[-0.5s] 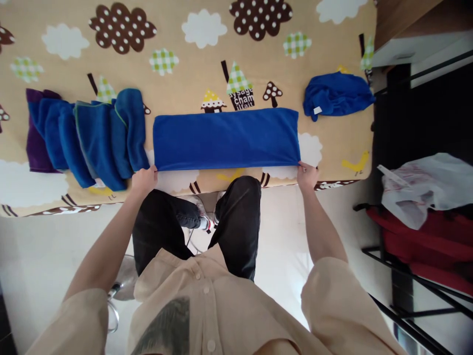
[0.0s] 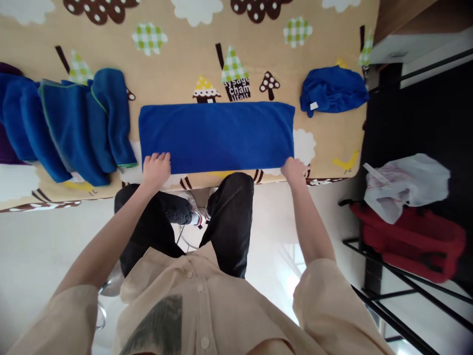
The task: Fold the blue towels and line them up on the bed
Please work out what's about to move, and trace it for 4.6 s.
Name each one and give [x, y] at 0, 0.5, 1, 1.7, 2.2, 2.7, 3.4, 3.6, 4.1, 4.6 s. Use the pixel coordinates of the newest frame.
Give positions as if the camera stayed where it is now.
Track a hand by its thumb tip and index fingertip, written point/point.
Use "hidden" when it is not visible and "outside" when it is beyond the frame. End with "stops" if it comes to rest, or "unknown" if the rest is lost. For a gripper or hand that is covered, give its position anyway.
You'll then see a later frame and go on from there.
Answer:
left hand: [171, 163]/[172, 156] [195, 160]/[189, 145] [196, 162]/[189, 144] [196, 161]/[188, 146] [192, 159]/[187, 146] [243, 143]/[246, 133] [189, 146]/[179, 135] [249, 141]/[248, 128] [208, 125]/[206, 114] [156, 111]/[152, 108]
right hand: [288, 166]/[286, 164] [189, 146]/[185, 133] [206, 146]/[200, 135] [275, 146]/[282, 133] stops

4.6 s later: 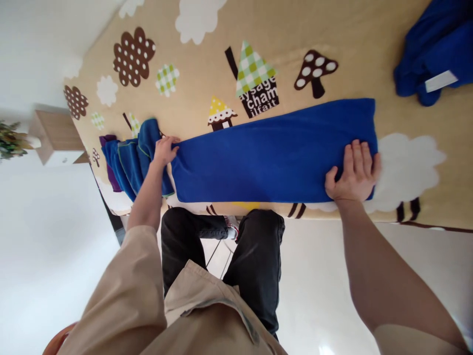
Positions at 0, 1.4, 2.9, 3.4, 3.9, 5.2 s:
blue towel: [251, 161] [244, 162] [234, 163] [250, 165] [235, 164] [233, 165]
left hand: [182, 146]/[180, 142] [230, 175]/[225, 160] [231, 178]/[226, 159] unknown
right hand: [329, 171]/[346, 147] [333, 166]/[345, 142] [346, 112]/[335, 99] [372, 87]/[381, 86] [339, 111]/[337, 98] [328, 130]/[351, 103]

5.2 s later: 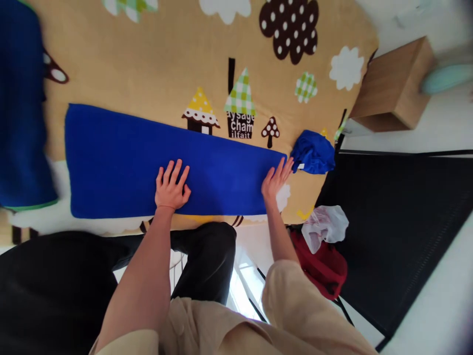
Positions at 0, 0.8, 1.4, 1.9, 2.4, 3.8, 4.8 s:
blue towel: [198, 175] [206, 180] [204, 191] [204, 191] [204, 191] [206, 173] [217, 196]
left hand: [186, 187]/[188, 166] [128, 199]/[110, 179] unknown
right hand: [271, 170]/[280, 159] [272, 209]/[277, 208] [202, 276]/[200, 262] [197, 238]/[199, 233] [200, 213]/[198, 213] [202, 210]/[198, 204] [201, 233]/[200, 237]

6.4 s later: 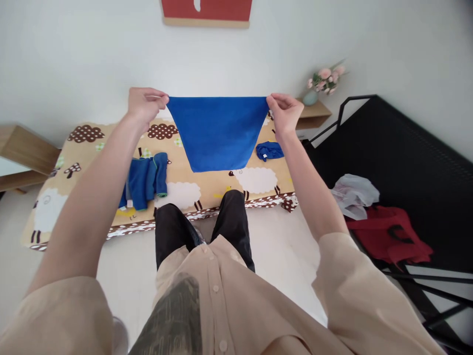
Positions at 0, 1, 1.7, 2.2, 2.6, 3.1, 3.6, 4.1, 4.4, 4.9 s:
blue towel: [218, 131] [201, 169] [200, 131] [209, 167] [210, 168] [209, 172] stops
left hand: [169, 98]/[167, 96] [158, 150]/[157, 146] [174, 122]/[171, 123] [193, 188]/[191, 184] [194, 190]/[191, 188] [190, 197]/[189, 196] [190, 201]/[189, 199] [231, 190]/[232, 190] [230, 191]/[232, 189] [233, 187]/[234, 187]
right hand: [269, 93]/[265, 94] [239, 147]/[244, 147] [231, 121]/[233, 124] [230, 182]/[233, 183] [232, 184]/[236, 183] [231, 190]/[237, 189] [228, 193]/[233, 190] [220, 162]/[226, 164] [220, 157]/[223, 158] [222, 155]/[222, 156]

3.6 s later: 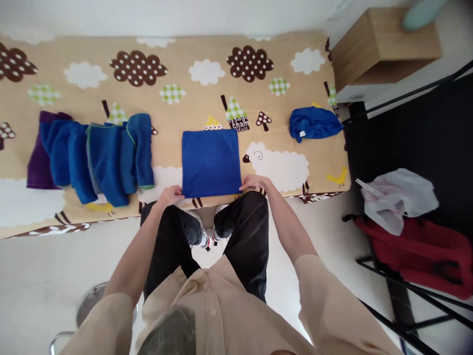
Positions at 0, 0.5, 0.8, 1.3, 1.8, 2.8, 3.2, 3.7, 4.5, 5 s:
blue towel: [211, 163] [210, 161] [211, 161] [213, 160] [212, 157] [211, 166] [211, 166] [211, 166] [211, 163] [212, 175]
left hand: [184, 198]/[183, 194] [242, 186]/[243, 186] [240, 184]/[242, 183] [244, 180]/[246, 181] [198, 141]/[191, 131] [188, 200]/[177, 189] [202, 240]/[203, 230] [193, 222]/[192, 217] [189, 195]/[190, 196] [186, 206]/[183, 202]
right hand: [238, 193]/[244, 187] [230, 139]/[238, 141] [231, 128]/[235, 129] [233, 127]/[233, 126] [226, 140]/[228, 131] [236, 186]/[249, 175] [235, 198]/[247, 185] [245, 198]/[245, 194] [240, 192]/[243, 195] [243, 202]/[244, 199]

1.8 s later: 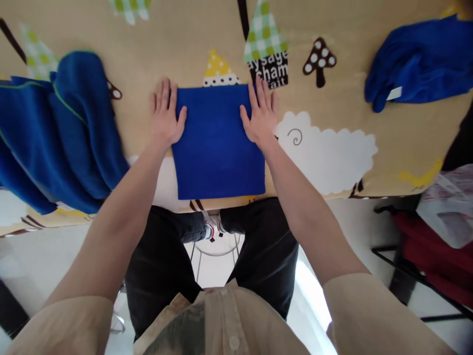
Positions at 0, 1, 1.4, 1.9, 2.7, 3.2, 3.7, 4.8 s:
blue towel: [217, 141] [214, 158] [214, 158] [214, 158] [215, 155] [216, 174] [215, 165] [219, 165]
left hand: [194, 114]/[181, 93] [184, 206]/[169, 188] [204, 254]/[205, 240] [190, 242]/[190, 232] [185, 196]/[187, 196] [182, 212]/[178, 207] [191, 208]/[185, 196] [183, 197]/[182, 196]
right hand: [241, 111]/[246, 92] [252, 187]/[272, 170] [251, 217]/[271, 194] [265, 215]/[265, 205] [257, 197]/[260, 200] [260, 212]/[262, 206] [254, 208]/[258, 195] [259, 192]/[261, 190]

